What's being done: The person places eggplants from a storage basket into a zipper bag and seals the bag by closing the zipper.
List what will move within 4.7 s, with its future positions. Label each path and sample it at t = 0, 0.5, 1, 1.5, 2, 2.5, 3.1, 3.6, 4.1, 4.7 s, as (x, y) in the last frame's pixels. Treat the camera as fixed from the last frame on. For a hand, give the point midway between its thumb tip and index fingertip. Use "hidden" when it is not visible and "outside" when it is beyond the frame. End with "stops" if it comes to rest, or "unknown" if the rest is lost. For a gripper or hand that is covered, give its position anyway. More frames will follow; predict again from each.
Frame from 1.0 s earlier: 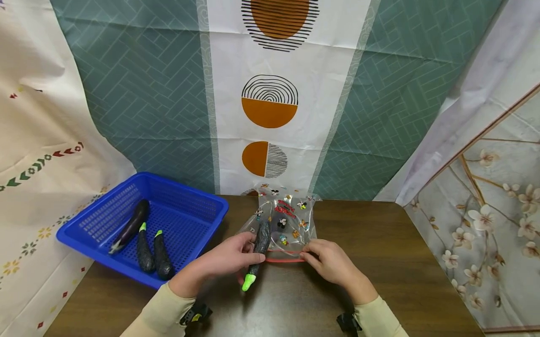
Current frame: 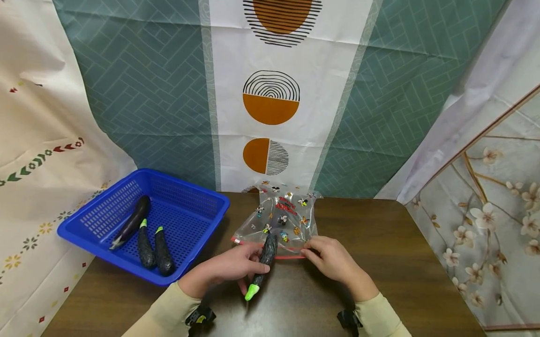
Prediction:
dark eggplant with bright green stem: (265, 264) (263, 272) (262, 276) (263, 275) (264, 270) (265, 264) (267, 258) (268, 255) (270, 253) (272, 249)
left hand: (268, 265) (266, 275) (263, 279) (264, 279) (266, 273) (262, 270) (265, 267) (262, 271) stops

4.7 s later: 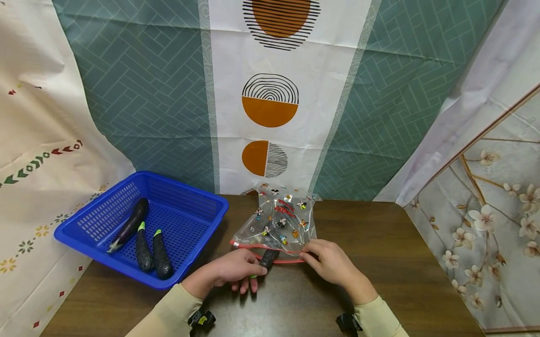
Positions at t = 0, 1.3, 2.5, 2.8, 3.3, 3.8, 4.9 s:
dark eggplant with bright green stem: (272, 252) (277, 239) (280, 230) stops
left hand: (261, 278) (262, 276) (268, 263) (268, 263) (270, 261) (270, 263) (261, 240)

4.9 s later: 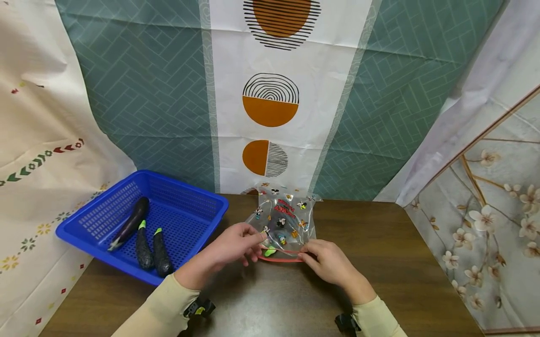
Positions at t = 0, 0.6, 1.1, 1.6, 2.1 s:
left hand: (261, 239) (243, 220) (220, 201) (199, 192) (178, 199)

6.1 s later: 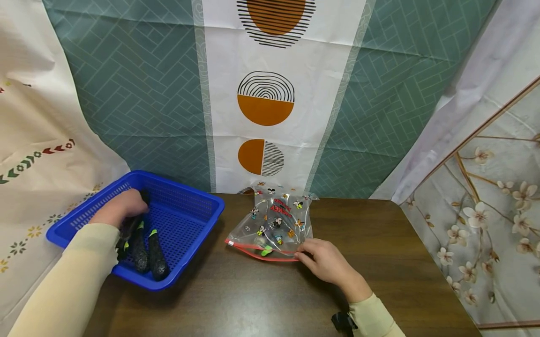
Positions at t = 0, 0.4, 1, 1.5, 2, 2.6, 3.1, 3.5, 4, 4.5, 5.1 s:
glossy purple eggplant with pale stem: (135, 216) (141, 210) (150, 199) (162, 195) (175, 193) (195, 197) (207, 201) (216, 204) (228, 211) (239, 220) (250, 236)

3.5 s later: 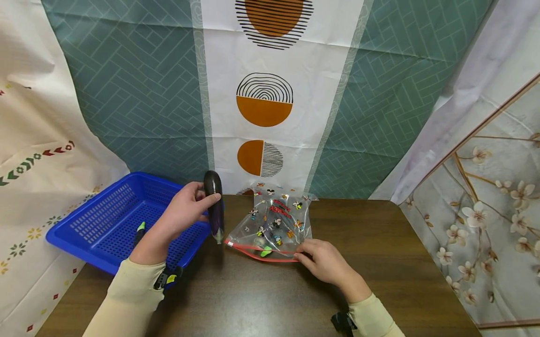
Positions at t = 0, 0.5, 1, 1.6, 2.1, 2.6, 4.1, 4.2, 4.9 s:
glossy purple eggplant with pale stem: (215, 205) (227, 212) (238, 221) (250, 236) (256, 247) (258, 258) (257, 277) stops
left hand: (212, 192) (225, 197) (237, 206) (250, 222) (257, 232) (261, 244) (266, 268) stops

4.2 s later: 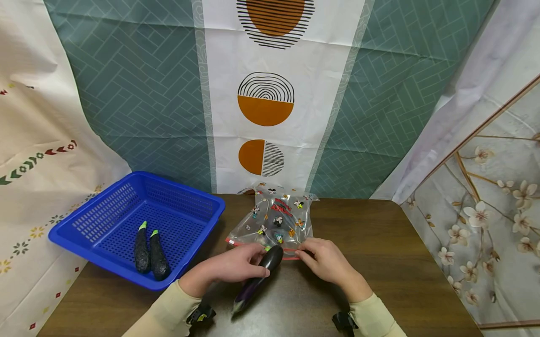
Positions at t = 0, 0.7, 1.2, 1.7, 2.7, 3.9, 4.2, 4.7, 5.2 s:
glossy purple eggplant with pale stem: (258, 278) (258, 280) (258, 278) (258, 276) (264, 270) (273, 256) (275, 251) (277, 248) (281, 242)

